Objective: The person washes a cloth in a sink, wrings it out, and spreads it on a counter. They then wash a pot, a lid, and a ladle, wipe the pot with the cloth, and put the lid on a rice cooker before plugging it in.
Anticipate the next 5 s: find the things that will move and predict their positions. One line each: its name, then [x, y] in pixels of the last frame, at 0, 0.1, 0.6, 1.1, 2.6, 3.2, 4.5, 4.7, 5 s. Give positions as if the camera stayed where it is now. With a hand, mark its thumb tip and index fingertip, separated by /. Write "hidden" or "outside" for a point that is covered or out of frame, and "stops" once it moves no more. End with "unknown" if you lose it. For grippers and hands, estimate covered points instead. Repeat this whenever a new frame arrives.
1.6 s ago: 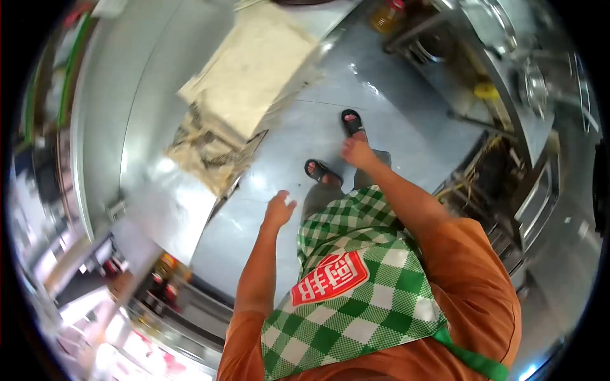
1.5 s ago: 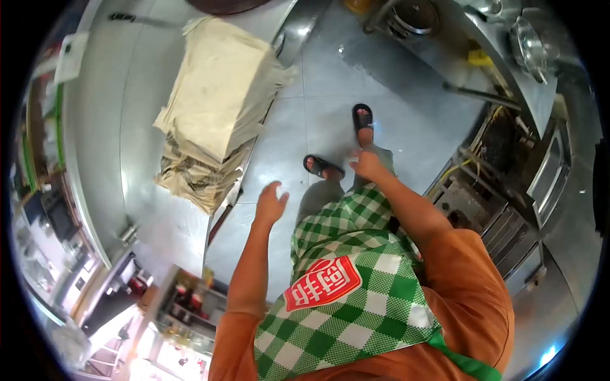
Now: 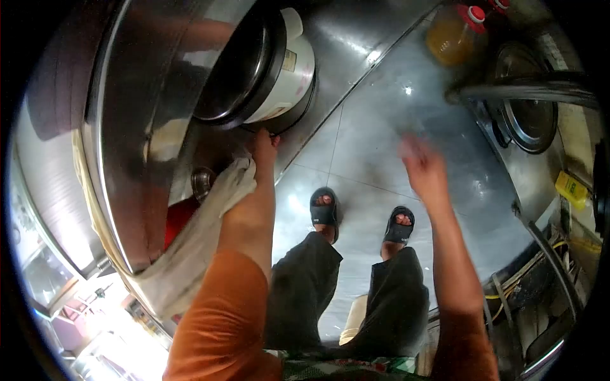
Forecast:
white rice cooker with steel lid: [262, 69] [262, 69] [287, 89] [292, 95] outside hidden [97, 333] [98, 330] [97, 323]
black power cord: [297, 119] [289, 118] hidden hidden [363, 360] outside [149, 356] stops
left hand: [269, 128]/[267, 129] [260, 136]/[256, 137] [224, 179]/[221, 177] [229, 170]/[224, 165] outside/[342, 376] outside [125, 360]/[127, 357] stops
right hand: [402, 151]/[404, 147] [355, 72]/[362, 72] [287, 25]/[293, 17] [325, 37]/[330, 45] [543, 356]/[540, 334] unknown

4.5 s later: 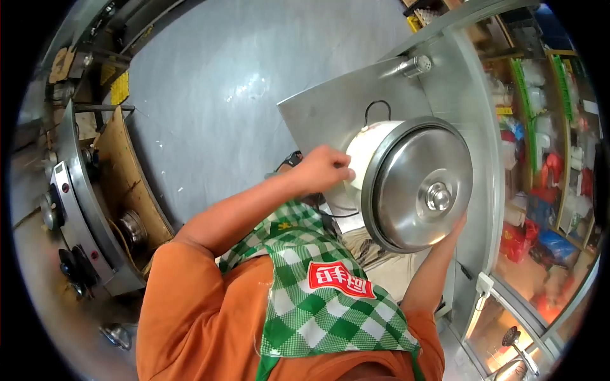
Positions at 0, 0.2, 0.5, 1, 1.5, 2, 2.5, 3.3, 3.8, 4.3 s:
white rice cooker with steel lid: [408, 183] [407, 183] [409, 183] [396, 174] [401, 184] [400, 178] stops
black power cord: [334, 211] [330, 212] [330, 208] [314, 192] [375, 198] [423, 202] [478, 244] [490, 239] [461, 262] [457, 281]
left hand: [349, 174]/[347, 173] [353, 174]/[349, 175] [354, 170]/[344, 171] [398, 139]/[398, 119] [462, 226]/[458, 207] [456, 230]/[454, 210] [479, 191]/[482, 191] [358, 107]/[343, 114] [337, 214]/[338, 203] [358, 247]/[377, 238]
right hand: [464, 199]/[456, 190] [475, 203]/[466, 200] [451, 235]/[446, 231] [359, 223]/[364, 219] [372, 227]/[370, 225] [415, 199]/[412, 199] [485, 221]/[480, 219] [467, 300]/[468, 298] [446, 300]/[447, 298] [462, 283]/[460, 281]

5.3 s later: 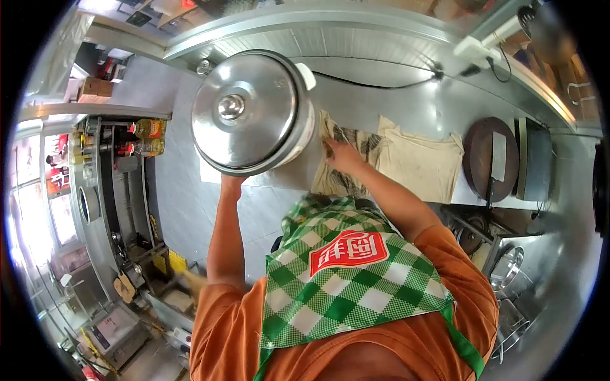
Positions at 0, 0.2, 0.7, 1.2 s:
white rice cooker with steel lid: [254, 114] [258, 110] [269, 95] [268, 103]
left hand: [247, 163]/[246, 154] [249, 159]/[248, 150] [241, 157]/[234, 131] [234, 146]/[227, 126]
right hand: [328, 158]/[327, 136] [324, 145]/[327, 121] [314, 140]/[317, 111] [315, 171]/[314, 133]

